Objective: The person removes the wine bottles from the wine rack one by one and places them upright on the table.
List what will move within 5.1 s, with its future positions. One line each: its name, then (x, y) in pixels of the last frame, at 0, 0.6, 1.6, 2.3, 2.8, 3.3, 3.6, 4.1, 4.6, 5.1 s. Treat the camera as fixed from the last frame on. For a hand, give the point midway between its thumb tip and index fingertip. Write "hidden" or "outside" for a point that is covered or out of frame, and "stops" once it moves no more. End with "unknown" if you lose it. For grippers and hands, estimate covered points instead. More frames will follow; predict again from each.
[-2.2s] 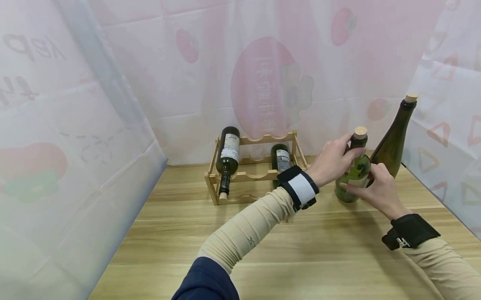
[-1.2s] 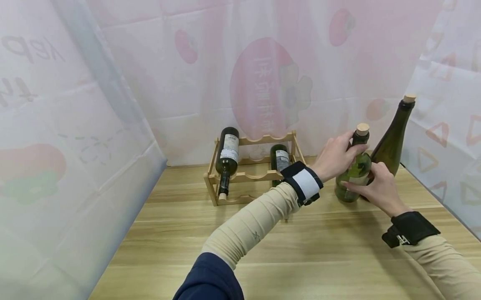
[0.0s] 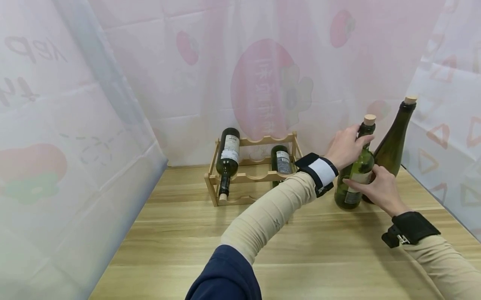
left hand: (362, 136) (363, 136) (361, 133) (361, 134) (360, 135) (360, 135) (353, 139) (324, 158) (304, 167) (284, 174)
right hand: (346, 176) (347, 176) (347, 177) (347, 176) (347, 176) (350, 185) (349, 188) (337, 187) (325, 181) (315, 181)

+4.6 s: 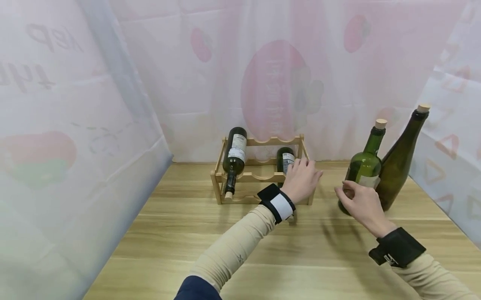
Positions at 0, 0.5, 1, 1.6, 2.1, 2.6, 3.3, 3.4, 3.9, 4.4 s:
left hand: (311, 170) (291, 175) (275, 178) (258, 177) (244, 178) (231, 178) (225, 178) stops
right hand: (332, 185) (321, 184) (315, 182) (306, 179) (303, 178) (297, 177) (296, 177) (295, 177) (274, 174) (267, 172)

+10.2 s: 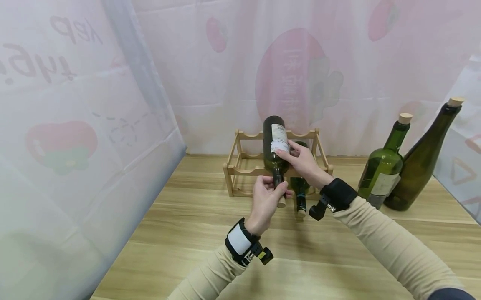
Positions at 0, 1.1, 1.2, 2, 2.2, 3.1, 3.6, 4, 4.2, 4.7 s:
dark wine bottle with white label: (276, 151) (287, 152) (288, 152) (292, 153) (294, 152) (301, 154) (306, 154) (308, 151) (310, 152) (313, 159)
left hand: (275, 180) (287, 182) (288, 182) (294, 183) (296, 183) (302, 185) (305, 186) stops
right hand: (275, 144) (286, 146) (287, 146) (292, 147) (294, 147) (301, 148) (308, 148) (315, 152) (312, 153) (307, 157)

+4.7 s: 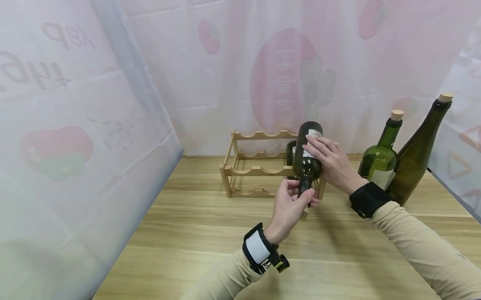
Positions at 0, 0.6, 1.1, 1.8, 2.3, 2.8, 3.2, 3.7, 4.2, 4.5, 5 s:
dark wine bottle with white label: (308, 157) (308, 159) (310, 159) (314, 159) (319, 159) (322, 157) (324, 156) (331, 156) (333, 158) (335, 161) (335, 164)
left hand: (301, 185) (298, 190) (300, 187) (300, 175) (301, 169) (302, 162) (306, 158) (313, 154) (314, 155) (316, 157) (318, 157)
right hand: (303, 156) (304, 156) (304, 158) (308, 160) (313, 160) (316, 159) (319, 159) (322, 158) (323, 160) (324, 165) (324, 169)

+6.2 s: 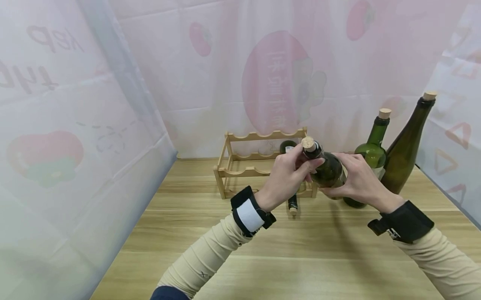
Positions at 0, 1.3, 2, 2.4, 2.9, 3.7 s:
dark wine bottle with white label: (328, 169) (332, 174) (337, 176) (338, 177) (342, 178) (348, 181)
left hand: (314, 159) (320, 164) (324, 166) (326, 167) (331, 166) (339, 168)
right hand: (317, 175) (323, 180) (326, 182) (327, 183) (331, 185) (337, 189)

